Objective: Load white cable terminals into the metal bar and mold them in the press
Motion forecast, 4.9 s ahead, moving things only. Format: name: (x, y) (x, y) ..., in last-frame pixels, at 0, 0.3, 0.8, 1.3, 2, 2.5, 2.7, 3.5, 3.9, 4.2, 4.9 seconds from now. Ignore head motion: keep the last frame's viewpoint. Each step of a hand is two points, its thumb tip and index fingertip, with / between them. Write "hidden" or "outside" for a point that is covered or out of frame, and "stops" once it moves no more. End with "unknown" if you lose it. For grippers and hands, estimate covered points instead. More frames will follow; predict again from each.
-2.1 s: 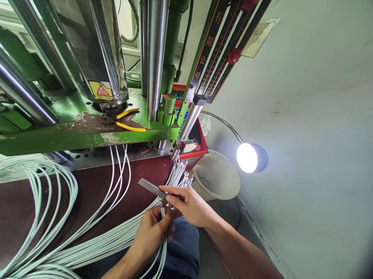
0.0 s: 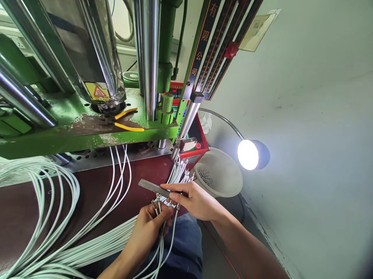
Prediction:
flat metal terminal bar: (156, 189) (155, 192) (161, 188) (159, 187) (157, 188) (161, 184) (161, 185) (157, 186) (156, 185) (154, 185) (153, 174)
small bunch of white cables: (163, 243) (164, 244) (166, 242) (164, 243) (162, 242) (161, 239) (162, 238) (160, 238) (157, 237) (155, 237) (160, 215)
left hand: (175, 207)/(170, 221) (176, 204)/(171, 219) (161, 201)/(166, 207) (167, 202)/(166, 216) (165, 199)/(165, 210) (155, 199)/(156, 195) (159, 199)/(160, 198) (157, 197)/(156, 208) (154, 196)/(155, 207) (153, 194)/(154, 203) (123, 184)/(124, 182)
right hand: (170, 196)/(160, 186) (170, 198)/(159, 189) (173, 194)/(163, 185) (173, 193)/(162, 185) (170, 196)/(160, 186) (173, 191)/(164, 184) (173, 192)/(163, 185) (169, 193)/(160, 185) (168, 192)/(158, 185) (165, 193)/(156, 185) (160, 182)/(154, 176)

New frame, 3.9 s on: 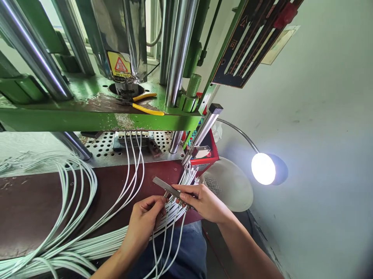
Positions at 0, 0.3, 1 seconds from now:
flat metal terminal bar: (168, 188) (166, 188) (165, 177)
small bunch of white cables: (168, 240) (166, 240) (169, 218)
left hand: (168, 199)/(166, 209) (166, 197)/(166, 206) (139, 183)/(138, 181)
right hand: (180, 197)/(170, 188) (177, 197)/(168, 188) (171, 186)/(165, 179)

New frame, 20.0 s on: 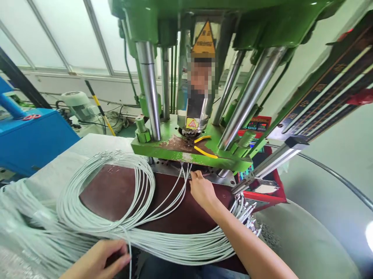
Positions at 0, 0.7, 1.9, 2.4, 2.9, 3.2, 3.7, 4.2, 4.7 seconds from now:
small bunch of white cables: (175, 195) (162, 175) (167, 178) stops
small bunch of white cables: hidden hidden (195, 217) (191, 215) (190, 223) (192, 217) (215, 223) (239, 257) (229, 253)
left hand: (132, 257)/(117, 274) (147, 182)/(144, 185) (172, 224)/(160, 227) (168, 226)/(160, 230) (162, 226)/(157, 234) (162, 227)/(156, 230) (208, 245)/(197, 249) (240, 272)/outside (235, 248)/outside
right hand: (192, 181)/(190, 176) (219, 203)/(214, 199) (237, 253)/(230, 241) (203, 222)/(202, 201) (218, 222)/(223, 198) (218, 228)/(212, 217) (205, 250)/(205, 223) (238, 237)/(218, 231) (233, 233)/(211, 220)

